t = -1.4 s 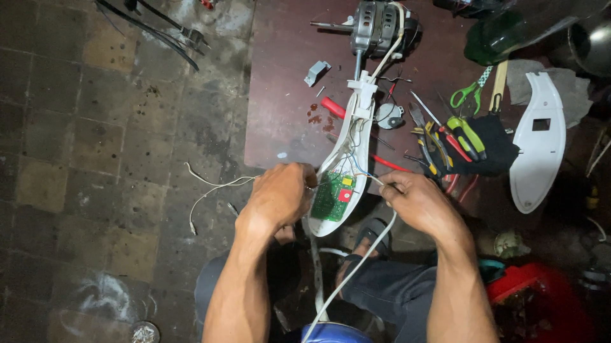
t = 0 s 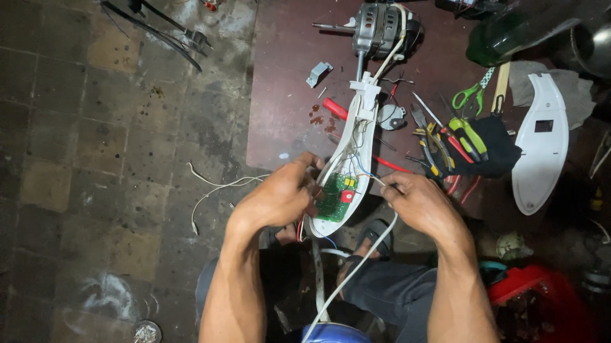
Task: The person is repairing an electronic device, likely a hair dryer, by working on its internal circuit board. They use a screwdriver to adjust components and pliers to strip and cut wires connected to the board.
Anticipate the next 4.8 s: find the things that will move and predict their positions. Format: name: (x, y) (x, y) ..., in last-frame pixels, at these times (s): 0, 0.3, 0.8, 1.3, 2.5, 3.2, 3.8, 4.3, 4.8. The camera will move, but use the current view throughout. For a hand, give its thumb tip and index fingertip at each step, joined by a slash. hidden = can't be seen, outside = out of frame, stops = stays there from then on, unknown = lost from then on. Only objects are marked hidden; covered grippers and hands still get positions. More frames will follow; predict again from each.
left hand: (311, 190)/(325, 179) (310, 187)/(322, 181) (318, 206)/(322, 183) (293, 198)/(302, 175) (290, 193)/(294, 175) stops

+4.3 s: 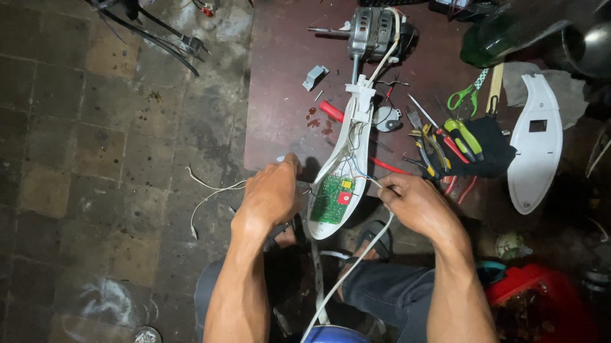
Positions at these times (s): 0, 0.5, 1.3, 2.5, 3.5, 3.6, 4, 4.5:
white plastic housing with green circuit board: (342, 177) (341, 177) (345, 175) (342, 186) (319, 172) (320, 164) (318, 150) (324, 137)
silver electric motor: (380, 34) (380, 34) (380, 34) (380, 34) outside outside outside outside
white power cord: (364, 254) (365, 256) (353, 279) (109, 310) stops
left hand: (286, 192)/(293, 178) (286, 194)/(293, 179) (346, 145)/(338, 149) (348, 143)/(338, 156) (313, 138)/(310, 144) (312, 127)/(312, 130) (298, 116)/(292, 116) (299, 111)/(307, 110)
right hand: (381, 195)/(374, 192) (381, 197)/(374, 192) (363, 181)/(367, 172) (387, 155)/(386, 137) (293, 35)/outside (280, 21)/outside (281, 17)/outside (347, 95)/(363, 75)

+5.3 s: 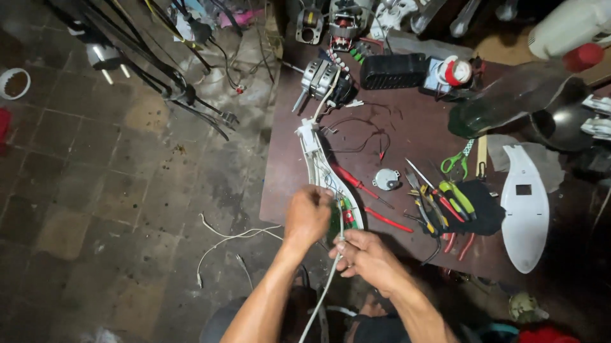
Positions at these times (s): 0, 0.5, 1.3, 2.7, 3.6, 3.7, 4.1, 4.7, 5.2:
white power cord: (332, 272) (362, 276) (336, 281) (329, 282) stops
left hand: (325, 194)/(332, 199) (328, 192)/(327, 182) (337, 208)/(308, 190) (314, 196)/(307, 205) (308, 204)/(298, 210) (307, 215)/(298, 215) (307, 227)/(298, 223) stops
right hand: (338, 245)/(332, 245) (360, 249)/(356, 258) (334, 253)/(345, 253) (355, 224)/(350, 212) (356, 222)/(352, 218) (354, 223)/(352, 221) (356, 221)/(353, 220) (359, 221)/(361, 216) (356, 223)/(355, 218)

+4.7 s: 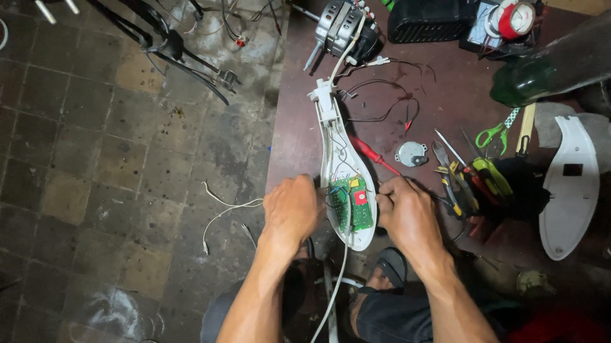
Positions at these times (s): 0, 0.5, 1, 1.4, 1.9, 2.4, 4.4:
left hand: (315, 205)/(309, 203) (318, 207)/(310, 204) (321, 207)/(312, 204) (321, 206)/(312, 204) (322, 208)/(312, 205) (323, 208)/(314, 206) (318, 188)/(318, 178)
right hand: (377, 201)/(379, 196) (374, 203)/(373, 197) (373, 206)/(371, 198) (370, 205)/(365, 198) (370, 206)/(370, 198) (371, 205)/(371, 196) (450, 340)/(419, 302)

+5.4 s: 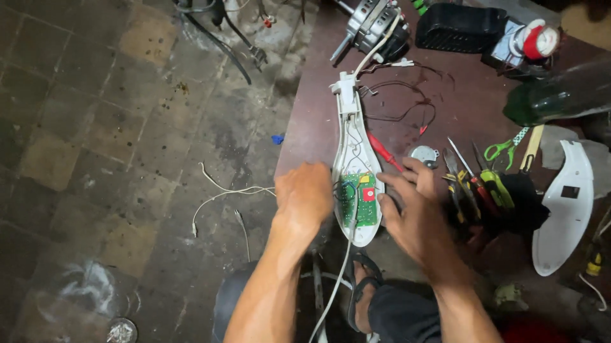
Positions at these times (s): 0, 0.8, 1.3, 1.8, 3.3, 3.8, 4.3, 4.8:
left hand: (315, 187)/(320, 193) (324, 195)/(328, 204) (324, 195)/(327, 205) (322, 195)/(327, 201) (316, 173)/(324, 186) (319, 173)/(325, 186) (318, 175)/(326, 189) (320, 176)/(326, 191)
right hand: (381, 202)/(378, 179) (363, 196)/(360, 166) (364, 194)/(362, 174) (368, 201)/(370, 179) (385, 227)/(384, 222) (384, 231)/(376, 216) (389, 223)/(382, 206) (388, 224)/(379, 201)

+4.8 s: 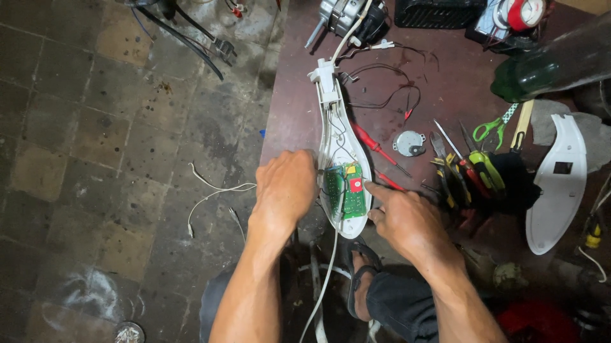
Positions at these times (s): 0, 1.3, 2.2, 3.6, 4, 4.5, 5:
white plastic housing with green circuit board: (342, 155) (343, 155) (343, 155) (356, 155) stops
lime-green-handled cutters: (485, 170) (485, 170) (485, 170) (485, 170) (474, 166) (446, 188) (411, 206)
left hand: (299, 170)/(307, 185) (296, 171)/(306, 186) (297, 171)/(307, 182) (363, 156)/(364, 153) (368, 164)/(371, 151) (378, 170)/(375, 165) (353, 172)/(362, 175)
right hand: (374, 214)/(365, 191) (382, 215)/(377, 210) (375, 213)/(370, 193) (476, 182)/(504, 164) (469, 182)/(487, 171) (442, 202)/(437, 186) (405, 216)/(409, 181)

